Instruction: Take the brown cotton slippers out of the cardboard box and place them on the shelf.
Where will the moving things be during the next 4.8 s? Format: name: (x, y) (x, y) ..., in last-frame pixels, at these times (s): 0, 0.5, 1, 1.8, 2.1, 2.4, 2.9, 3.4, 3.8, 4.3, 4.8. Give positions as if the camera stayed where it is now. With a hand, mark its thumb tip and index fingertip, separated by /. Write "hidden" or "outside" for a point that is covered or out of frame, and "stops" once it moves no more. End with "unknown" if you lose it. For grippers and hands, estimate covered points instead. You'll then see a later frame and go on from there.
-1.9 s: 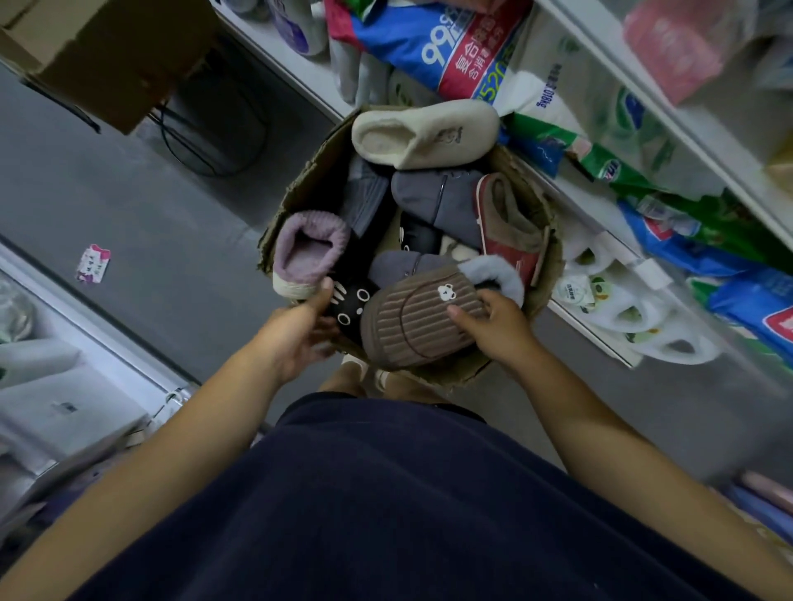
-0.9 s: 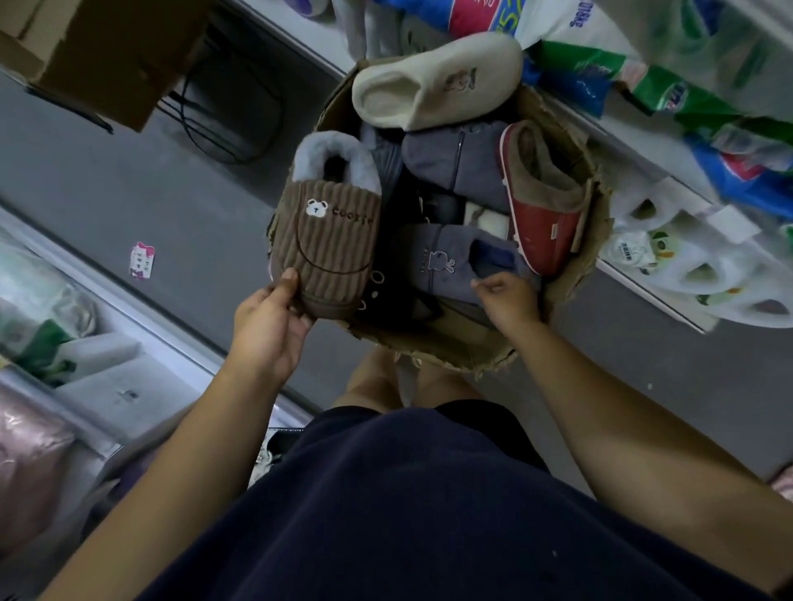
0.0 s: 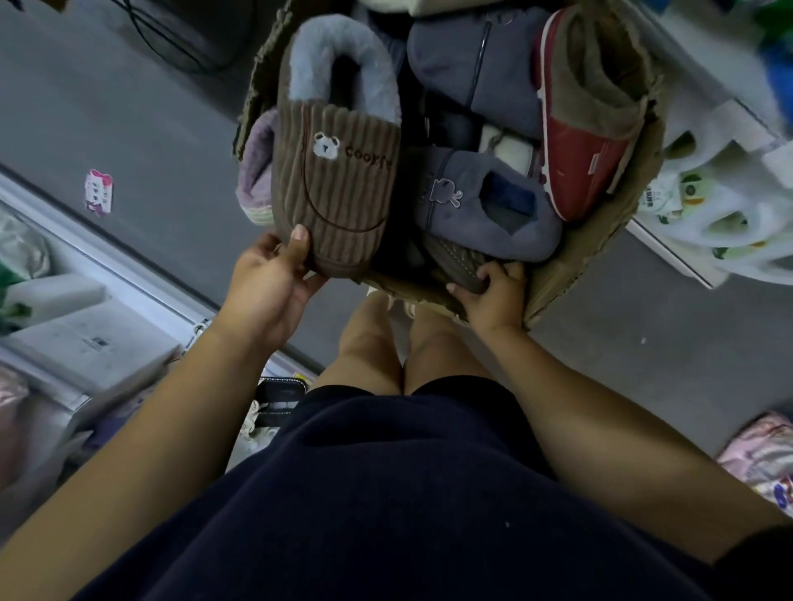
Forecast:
brown corduroy slipper: (337, 151) (340, 168) (323, 90) (320, 175) (343, 196) (344, 190) (447, 141) hidden hidden hidden hidden
brown corduroy slipper: (456, 263) (477, 288) (520, 343) (455, 213) (456, 203) (447, 203) (630, 199) hidden hidden hidden hidden
left hand: (304, 234)/(312, 230) (299, 234)/(311, 228) (270, 176)/(287, 168) (282, 236)/(300, 232) (299, 254)/(309, 248) (308, 249)/(309, 244) (364, 234)/(378, 207) outside unknown
right hand: (449, 288)/(472, 284) (483, 297)/(519, 304) (589, 277)/(622, 318) (493, 250)/(515, 249) (455, 270)/(494, 263) (438, 263)/(463, 264) (617, 281)/(578, 254) outside unknown

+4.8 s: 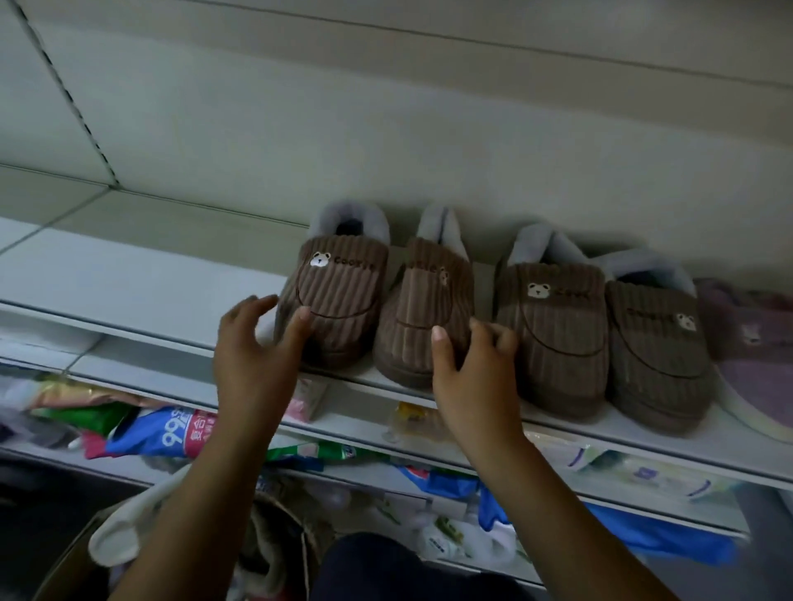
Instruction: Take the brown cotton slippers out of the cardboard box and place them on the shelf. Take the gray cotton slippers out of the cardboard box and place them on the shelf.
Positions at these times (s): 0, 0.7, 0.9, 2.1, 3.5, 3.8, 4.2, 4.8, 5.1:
brown corduroy slipper: (337, 283) (356, 272) (354, 275) stops
brown corduroy slipper: (428, 297) (432, 289) (432, 295) (441, 310) stops
red slipper with brown lining: (270, 551) (270, 551) (270, 551) (270, 551) (270, 551) (270, 551) (260, 540) (283, 599) outside
left hand: (309, 312)/(278, 298) (353, 336)/(314, 284) (354, 344)/(313, 301) outside outside outside outside outside outside
right hand: (435, 329)/(470, 315) (394, 336)/(460, 301) (402, 355)/(458, 307) outside outside outside outside/(202, 593) outside outside

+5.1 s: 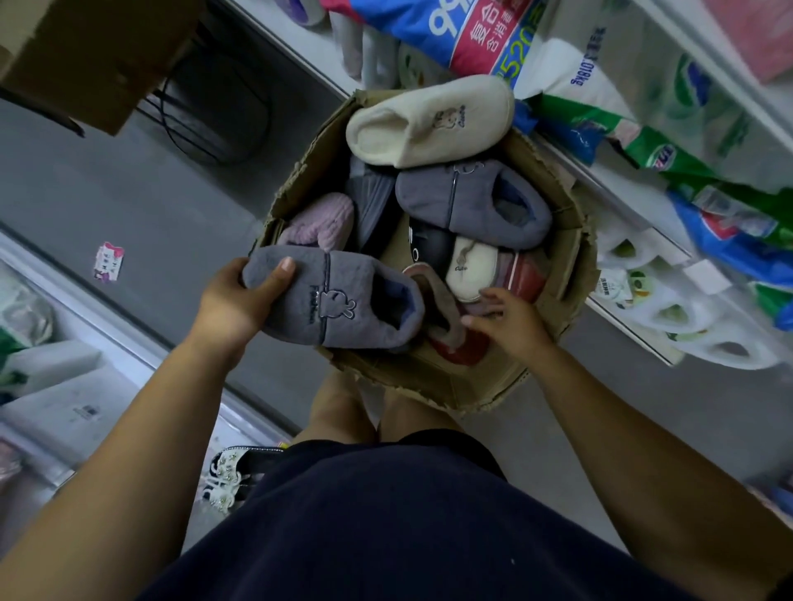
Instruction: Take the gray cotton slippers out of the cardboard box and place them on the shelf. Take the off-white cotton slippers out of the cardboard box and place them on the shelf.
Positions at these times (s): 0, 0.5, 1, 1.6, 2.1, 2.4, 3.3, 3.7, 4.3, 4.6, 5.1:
gray rabbit slipper: (337, 299) (342, 297) (259, 283) outside hidden hidden hidden hidden hidden hidden outside
gray rabbit slipper: (471, 202) (467, 203) (450, 286) (109, 257) outside outside hidden hidden hidden hidden hidden
red slipper with brown lining: (446, 320) (445, 337) (445, 337) (445, 337) (445, 337) (445, 337) hidden hidden hidden hidden hidden
left hand: (290, 259)/(275, 263) (282, 261)/(275, 270) (196, 280)/(218, 297) outside unknown
right hand: (464, 323)/(479, 295) (455, 203)/(484, 200) (457, 256)/(461, 265) (130, 245)/(167, 243) unknown

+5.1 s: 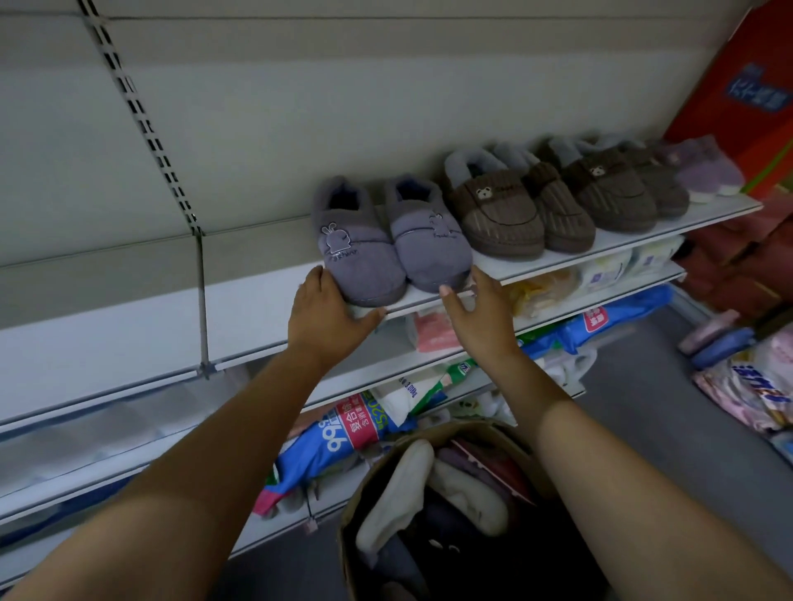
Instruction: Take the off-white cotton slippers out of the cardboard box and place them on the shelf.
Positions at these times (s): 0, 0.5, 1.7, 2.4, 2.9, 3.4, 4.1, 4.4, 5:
off-white bunny slipper: (395, 498) (395, 498) (400, 509) outside (84, 527) (152, 360) (204, 287) (209, 270) (214, 271)
off-white bunny slipper: (471, 496) (471, 496) (470, 508) (373, 505) (291, 427) (290, 321) (285, 277) (285, 260) (286, 257)
left hand: (387, 306)/(336, 282) (396, 528)/(370, 487) (381, 549)/(370, 540) outside outside/(105, 555) (125, 397)/(118, 357) (230, 351)/(177, 300) (231, 321)/(175, 264) (225, 323)/(191, 274)
right hand: (440, 289)/(461, 271) (476, 480)/(479, 444) (487, 515)/(504, 515) (427, 569)/(384, 559) (291, 551)/(275, 507) (323, 354)/(312, 363) (266, 331)/(296, 290) (267, 306)/(293, 274) (271, 311)/(287, 275)

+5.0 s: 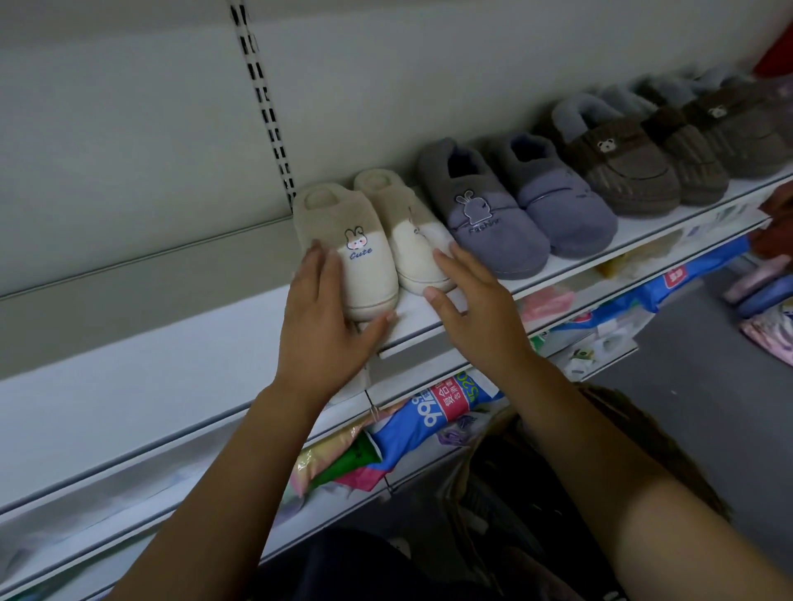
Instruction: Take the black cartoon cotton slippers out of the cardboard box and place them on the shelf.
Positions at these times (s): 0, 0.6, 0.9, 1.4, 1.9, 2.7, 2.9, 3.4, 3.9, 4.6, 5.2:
black cat-face slipper: (625, 590) (625, 590) (625, 590) (626, 597) outside (668, 543) (617, 540) (532, 587) (546, 596) outside outside
black cat-face slipper: (547, 484) (547, 484) (547, 484) (547, 484) (547, 484) (547, 484) (547, 484) (523, 473) (606, 515) (706, 539) (703, 561)
left hand: (389, 309)/(337, 258) (560, 506)/(537, 460) outside/(568, 586) outside outside (641, 549)/(630, 552) (610, 573)/(606, 576) outside outside (609, 581)/(601, 586) (635, 562)/(593, 567)
right hand: (429, 292)/(436, 252) (649, 490)/(647, 445) (685, 594)/(676, 564) (624, 579)/(634, 574) (620, 594)/(625, 561) (705, 495)/(671, 490) (642, 472)/(619, 476) (548, 516)/(554, 487) (639, 520)/(623, 518) (738, 547)/(708, 554) (739, 572)/(713, 583)

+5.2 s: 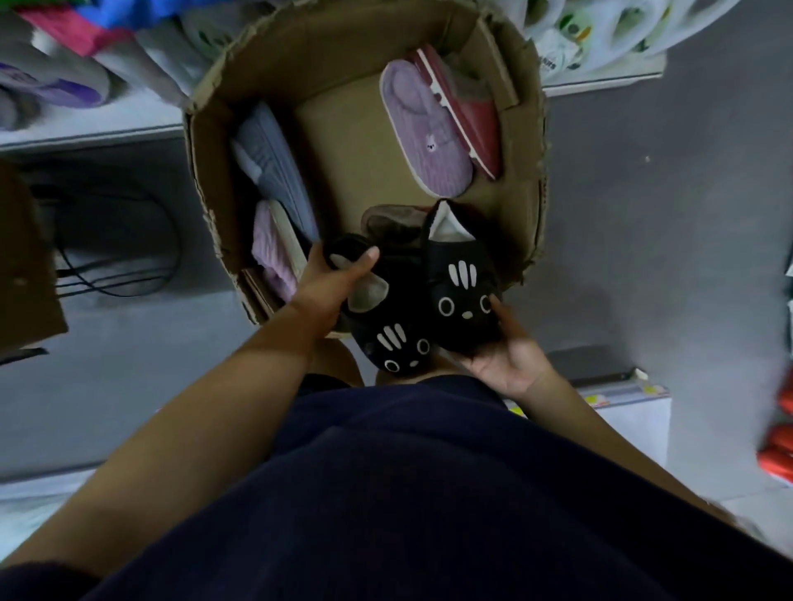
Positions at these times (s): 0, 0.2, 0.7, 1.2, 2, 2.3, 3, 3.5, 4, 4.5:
black cat-face slipper: (382, 310) (377, 306) (370, 299) (78, 309) hidden hidden hidden hidden hidden hidden
black cat-face slipper: (460, 278) (458, 271) (450, 260) (302, 242) hidden hidden hidden hidden hidden hidden
left hand: (378, 251)/(347, 245) (390, 293)/(366, 284) (390, 293)/(375, 301) (181, 290)/(207, 280) unknown
right hand: (487, 298)/(462, 300) (483, 289)/(455, 292) (479, 272)/(456, 276) (382, 265)/(352, 252) unknown

